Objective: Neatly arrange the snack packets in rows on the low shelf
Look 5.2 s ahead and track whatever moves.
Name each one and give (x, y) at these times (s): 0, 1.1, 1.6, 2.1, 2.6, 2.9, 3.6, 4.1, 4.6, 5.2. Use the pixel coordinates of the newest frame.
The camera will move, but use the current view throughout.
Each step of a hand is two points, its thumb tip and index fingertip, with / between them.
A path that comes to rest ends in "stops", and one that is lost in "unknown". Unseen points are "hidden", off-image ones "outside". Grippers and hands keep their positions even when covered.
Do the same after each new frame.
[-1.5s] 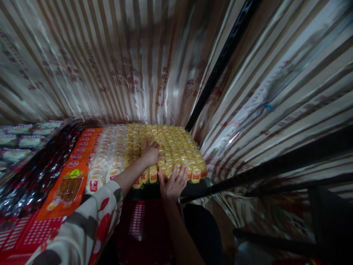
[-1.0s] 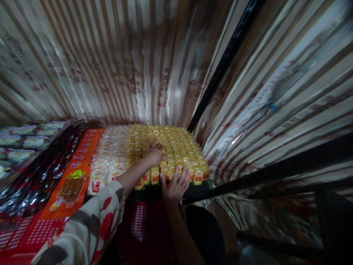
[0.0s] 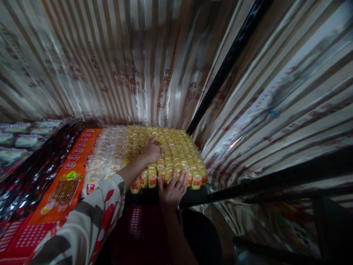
small yellow snack packet with red label: hidden hidden (181, 175) (182, 175) (180, 174) (181, 175) (177, 176) (177, 179) (179, 186) (177, 183)
left hand: (162, 149)/(161, 147) (159, 143)/(160, 140) (158, 142)/(160, 142) (156, 139)/(157, 136) (157, 134)/(157, 133) (155, 139)/(155, 133) (143, 212)/(152, 206) (143, 224)/(151, 220) (151, 214)/(161, 201) (154, 209)/(163, 194)
right hand: (159, 178)/(176, 170) (159, 177)/(175, 170) (159, 177)/(175, 170) (159, 177)/(175, 170) (159, 177)/(175, 170) (159, 177)/(175, 170) (158, 178)/(177, 170) (163, 183)/(181, 174) (170, 196)/(179, 189) (169, 188)/(182, 182)

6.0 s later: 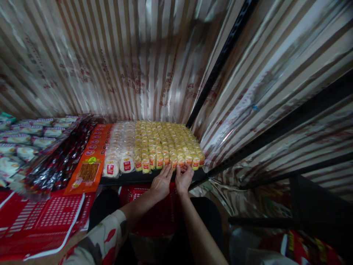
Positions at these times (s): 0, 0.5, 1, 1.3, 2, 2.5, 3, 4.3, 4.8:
left hand: (165, 182)/(172, 169) (167, 178)/(172, 167) (160, 178)/(162, 162) (161, 178)/(162, 162) (172, 178)/(178, 168) (173, 179)/(180, 169) (176, 179)/(182, 169) unknown
right hand: (179, 165)/(184, 163) (175, 166)/(177, 166) (174, 166)/(177, 167) (174, 166)/(176, 167) (177, 168)/(177, 168) (182, 167)/(183, 166) (183, 168)/(182, 166) (143, 136)/(144, 130) (145, 133)/(146, 128)

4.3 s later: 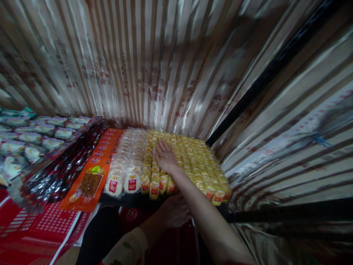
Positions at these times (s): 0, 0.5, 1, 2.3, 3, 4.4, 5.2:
right hand: (154, 152)/(156, 144) (157, 147)/(158, 141) (154, 142)/(155, 136) (169, 145)/(171, 138) (198, 208)/(196, 199) (153, 198)/(158, 187) (155, 195)/(157, 193)

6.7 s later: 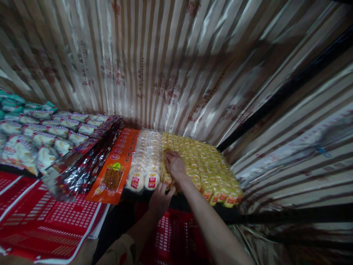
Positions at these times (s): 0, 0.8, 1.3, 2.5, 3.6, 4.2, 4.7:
left hand: (170, 192)/(175, 187) (171, 194)/(175, 188) (171, 193)/(176, 187) (170, 193)/(176, 185) (171, 193)/(177, 185) (171, 193)/(176, 184) (185, 206)/(192, 201)
right hand: (166, 158)/(162, 157) (162, 162)/(161, 153) (159, 157)/(162, 149) (197, 181)/(195, 176) (206, 200)/(217, 197) (209, 200)/(215, 197) (215, 203)/(214, 199)

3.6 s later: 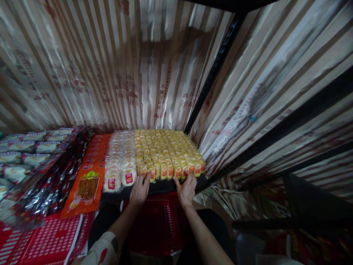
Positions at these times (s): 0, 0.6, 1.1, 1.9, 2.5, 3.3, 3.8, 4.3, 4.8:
left hand: (148, 181)/(152, 172) (148, 181)/(151, 172) (160, 187)/(165, 181) (148, 179)/(146, 167) (148, 179)/(144, 168) (145, 181)/(151, 172) stops
right hand: (177, 176)/(186, 171) (179, 176)/(185, 172) (184, 176)/(185, 174) (183, 176)/(185, 174) (175, 182)/(172, 177) (161, 189)/(155, 175) (158, 187)/(155, 174) (157, 183)/(156, 170) (157, 178)/(156, 167)

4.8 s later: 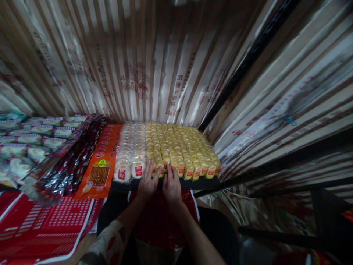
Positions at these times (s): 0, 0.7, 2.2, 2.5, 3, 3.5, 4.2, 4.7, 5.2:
left hand: (156, 177)/(161, 168) (155, 176)/(161, 168) (156, 177)/(161, 168) (156, 177)/(162, 168) (158, 178)/(162, 168) (157, 178)/(161, 168) (149, 188)/(152, 175) stops
right hand: (167, 175)/(166, 164) (167, 161)/(164, 162) (178, 183)/(175, 171) (186, 184)/(186, 173) (190, 179)/(195, 170) (189, 188)/(190, 177) (162, 187)/(158, 174) (163, 188)/(160, 173) (160, 185)/(156, 170)

